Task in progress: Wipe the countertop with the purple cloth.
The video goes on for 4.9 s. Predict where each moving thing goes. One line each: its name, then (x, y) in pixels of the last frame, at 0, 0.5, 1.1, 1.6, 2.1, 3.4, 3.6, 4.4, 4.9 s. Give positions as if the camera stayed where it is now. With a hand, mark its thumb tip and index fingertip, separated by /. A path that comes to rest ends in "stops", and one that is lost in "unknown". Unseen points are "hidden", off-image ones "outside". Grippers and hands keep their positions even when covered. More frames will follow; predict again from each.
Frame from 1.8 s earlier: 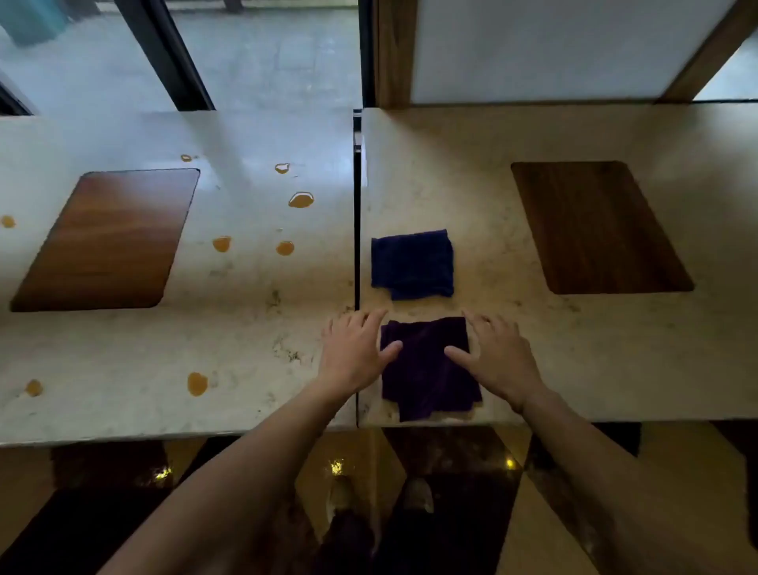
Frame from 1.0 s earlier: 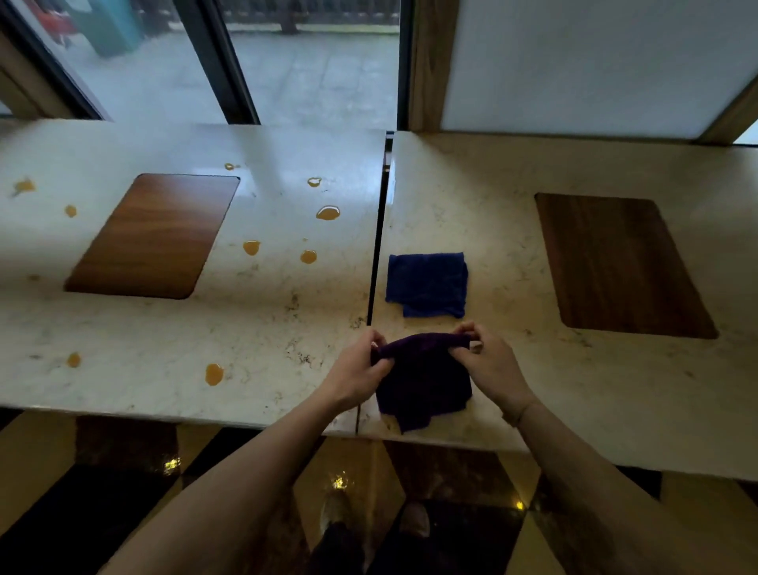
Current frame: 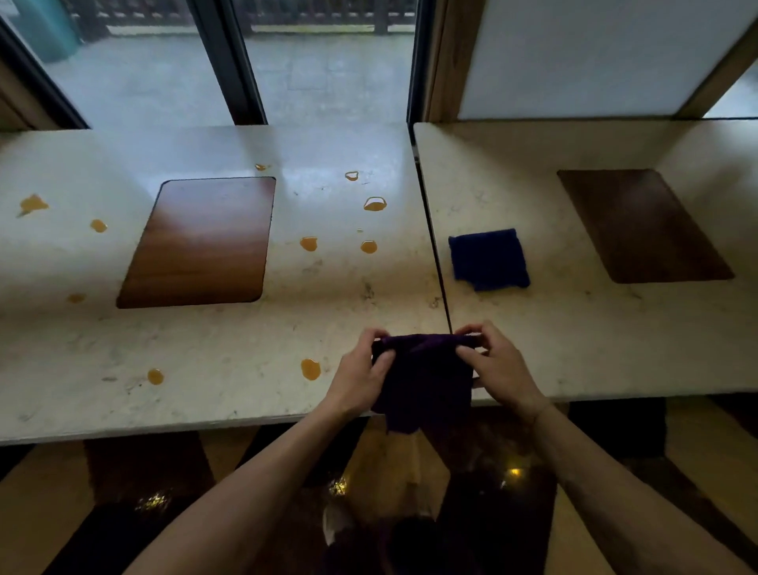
purple cloth: (424, 381) (408, 363) (411, 354) (392, 244) (380, 148) (366, 320) (366, 376) (327, 217) (329, 130)
left hand: (389, 344)/(392, 334) (366, 313)/(361, 300) (265, 266)/(250, 250) (266, 269)/(252, 252) (269, 275)/(253, 267) (265, 264)/(252, 244) (264, 264)/(252, 244) (267, 269)/(253, 251) (275, 280)/(254, 259)
right hand: (459, 344)/(456, 335) (415, 348)/(423, 321) (371, 358)/(391, 320) (359, 246)/(378, 225) (355, 155)/(363, 139) (339, 324)/(350, 293) (331, 381)/(352, 350) (300, 215)/(317, 196) (308, 129)/(317, 122)

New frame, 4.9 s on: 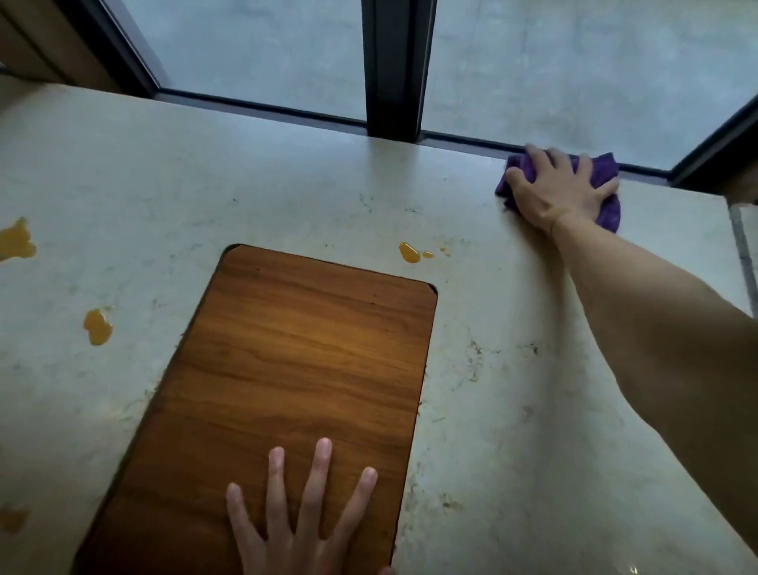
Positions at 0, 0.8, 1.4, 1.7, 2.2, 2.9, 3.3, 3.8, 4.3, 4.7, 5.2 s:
purple cloth: (560, 190) (501, 456) outside outside (465, 283) (415, 200) (366, 307) (359, 345) (331, 415) outside outside
left hand: (395, 549)/(358, 461) (388, 558)/(367, 464) (198, 522)/(237, 443) (224, 501)/(256, 436) (230, 495)/(260, 429) (236, 497)/(265, 426) (216, 507)/(252, 435) (107, 487)/(142, 428) (160, 471)/(206, 409) (142, 506)/(190, 434) (89, 474)/(147, 408)
right hand: (513, 173)/(525, 154) (433, 471)/(439, 406) outside outside (407, 255)/(439, 219) (376, 198)/(381, 166) (335, 322)/(336, 291) (359, 397)/(392, 320) (295, 459)/(310, 394) outside outside

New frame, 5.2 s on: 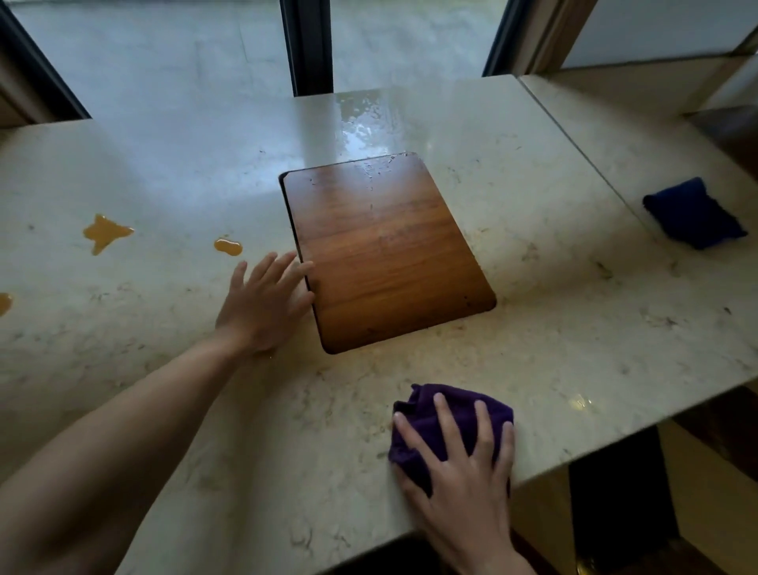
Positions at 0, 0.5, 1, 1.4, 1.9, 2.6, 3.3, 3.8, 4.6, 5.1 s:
purple cloth: (452, 436) (399, 219) (336, 101) (304, 116) (368, 251) (328, 445) (262, 112) (219, 172) (213, 574) (191, 314)
left hand: (304, 294)/(300, 269) (285, 281)/(282, 251) (286, 293)/(282, 261) (284, 288)/(281, 255) (285, 271)/(284, 245) (148, 314)/(145, 291) (157, 317)/(153, 293) (154, 316)/(147, 286) (33, 362)/(25, 322) (11, 360)/(15, 325)
right hand: (391, 456)/(401, 416) (357, 215)/(369, 194) (297, 96)/(305, 91) (273, 131)/(265, 115) (337, 274)/(327, 251) (252, 443)/(277, 401) (220, 111)/(230, 104) (194, 198)/(175, 183) outside/(184, 511) (130, 306)/(163, 272)

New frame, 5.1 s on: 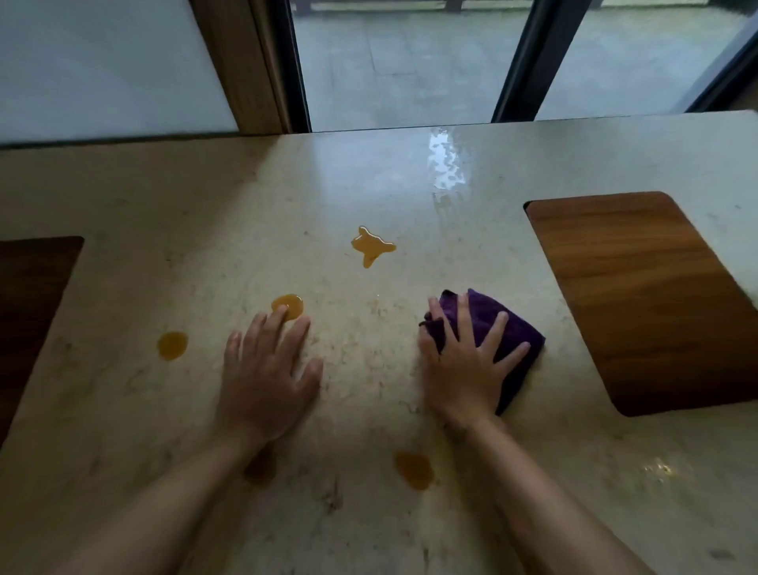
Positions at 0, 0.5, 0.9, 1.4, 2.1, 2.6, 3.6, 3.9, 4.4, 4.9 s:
purple cloth: (483, 345) (433, 143) (386, 168) (442, 464) outside (355, 180) (292, 359) outside outside (284, 211)
left hand: (313, 362)/(302, 326) (317, 370)/(305, 325) (315, 366)/(303, 322) (314, 355)/(304, 319) (314, 362)/(306, 324) (288, 349)/(287, 310) (177, 352)/(178, 323) (53, 436)/(55, 400) outside (13, 363)/(1, 345)
right hand: (428, 328)/(442, 294) (390, 137)/(400, 130) (353, 186)/(340, 169) (397, 486)/(381, 433) (298, 497)/(347, 453) (307, 173)/(320, 154) (250, 391)/(232, 359) outside (160, 515)/(224, 472) (231, 189)/(253, 174)

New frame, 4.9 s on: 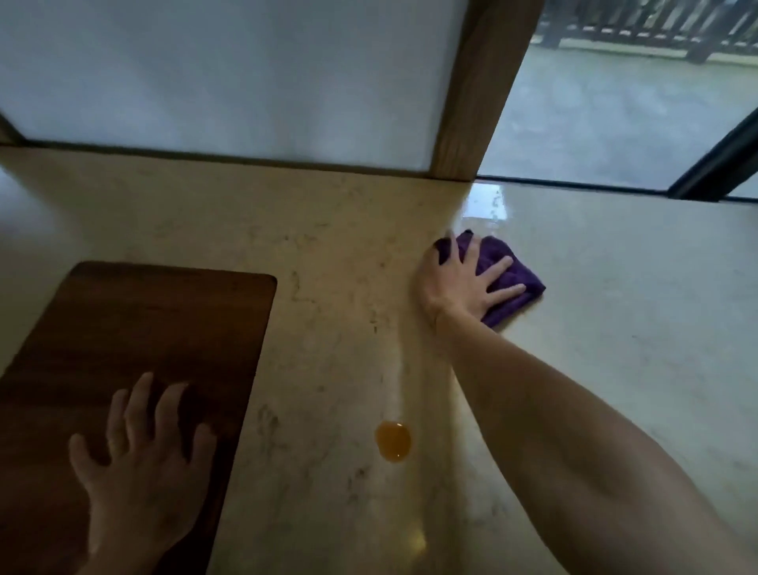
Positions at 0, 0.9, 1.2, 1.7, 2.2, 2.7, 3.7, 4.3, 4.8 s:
purple cloth: (488, 277) (385, 496) outside outside (403, 400) (368, 200) outside outside outside
left hand: (205, 426)/(183, 393) (210, 413)/(185, 376) (195, 457)/(183, 401) (196, 474)/(186, 410) (190, 479)/(180, 414) (195, 468)/(182, 411) outside/(136, 530) outside/(136, 546) outside
right hand: (435, 245)/(453, 227) (325, 533)/(308, 474) outside outside (335, 348)/(369, 321) (318, 202)/(327, 184) outside outside outside

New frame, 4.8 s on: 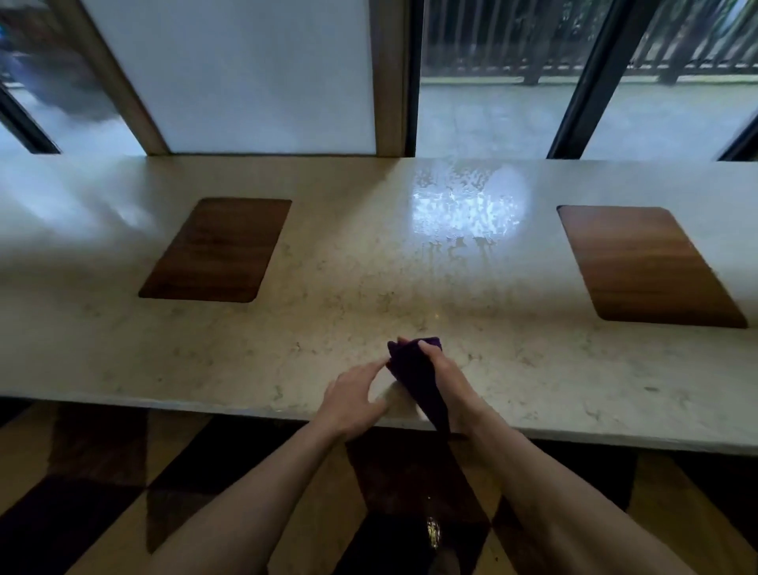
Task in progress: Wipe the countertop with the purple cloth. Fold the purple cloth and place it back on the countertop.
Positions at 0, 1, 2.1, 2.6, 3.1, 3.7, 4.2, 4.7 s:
purple cloth: (418, 377) (470, 284) hidden outside outside outside outside outside
left hand: (388, 395)/(386, 351) (405, 264)/(412, 235) unknown
right hand: (419, 339)/(398, 348) (538, 213)/(515, 224) unknown

